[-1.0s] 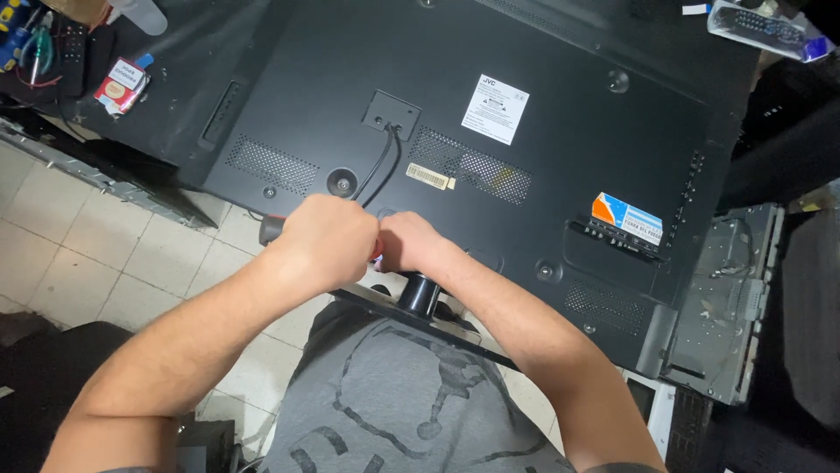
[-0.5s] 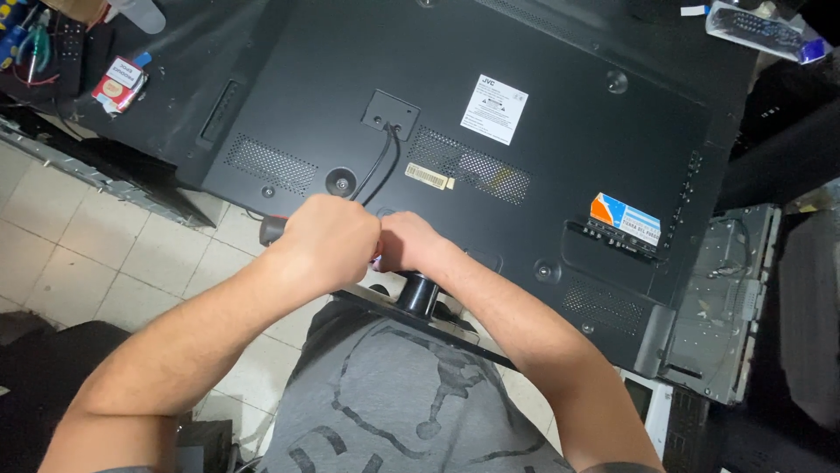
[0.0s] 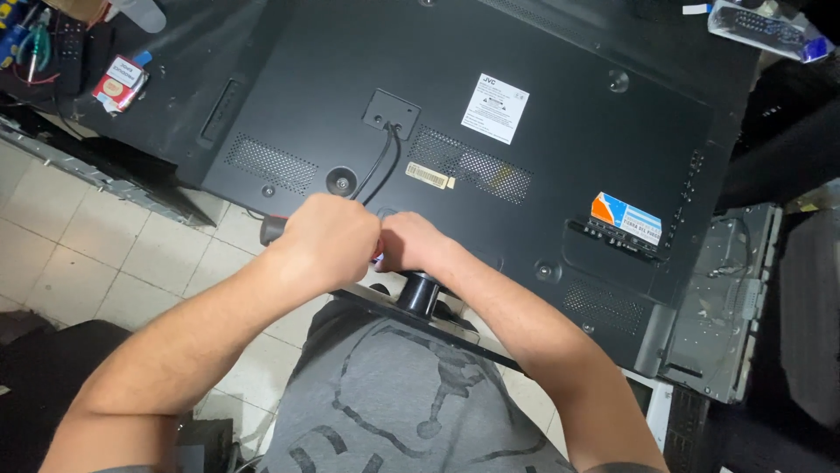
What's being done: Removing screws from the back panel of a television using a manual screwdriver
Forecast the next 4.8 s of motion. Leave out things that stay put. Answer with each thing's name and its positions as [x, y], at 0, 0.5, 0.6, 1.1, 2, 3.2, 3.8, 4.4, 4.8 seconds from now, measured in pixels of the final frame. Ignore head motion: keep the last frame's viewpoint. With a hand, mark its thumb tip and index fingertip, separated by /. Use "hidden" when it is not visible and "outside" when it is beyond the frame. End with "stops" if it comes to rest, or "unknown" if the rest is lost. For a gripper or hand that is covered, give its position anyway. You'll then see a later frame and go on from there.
red and black electric screwdriver: [322, 239] [319, 236] [322, 237] [372, 228] [456, 255] [461, 259] stops
left hand: [358, 248]/[347, 253] [357, 251]/[345, 250] [356, 250]/[345, 250] [390, 252]/[388, 231] [477, 282]/[475, 272] [500, 297]/[497, 287] [501, 291]/[486, 295] [497, 293]/[484, 297] [495, 293]/[483, 296]
right hand: [377, 270]/[385, 251] [385, 248]/[396, 244] [385, 249]/[395, 246] [445, 246]/[435, 244] [487, 292]/[481, 284] [507, 296]/[510, 284] [503, 299]/[520, 311] stops

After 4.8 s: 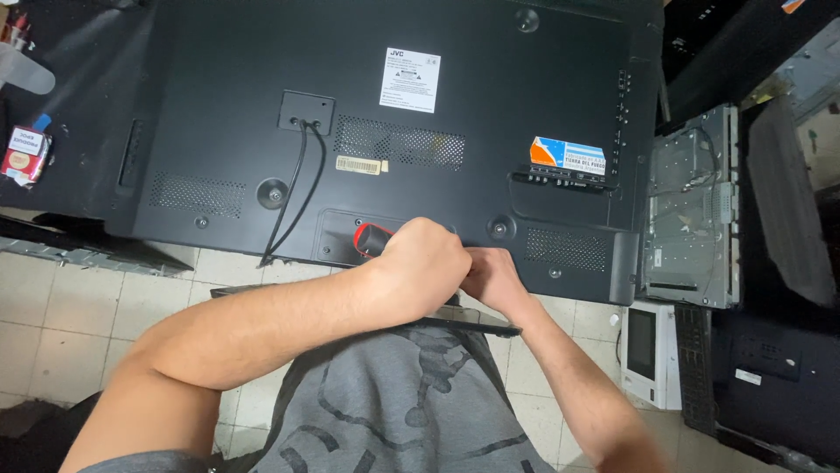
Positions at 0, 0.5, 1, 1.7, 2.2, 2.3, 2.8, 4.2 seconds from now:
left hand: [441, 267]/[430, 273] [441, 267]/[431, 273] [442, 266]/[432, 274] [446, 262]/[432, 275] [443, 263]/[430, 276] [441, 264]/[428, 275] [438, 262]/[426, 274] [432, 250]/[421, 264]
right hand: [462, 269]/[480, 278] [459, 270]/[481, 278] [459, 270]/[479, 278] [458, 270]/[475, 278] [459, 268]/[479, 278] [459, 269]/[479, 278] [459, 316]/[475, 295] [455, 339]/[482, 331]

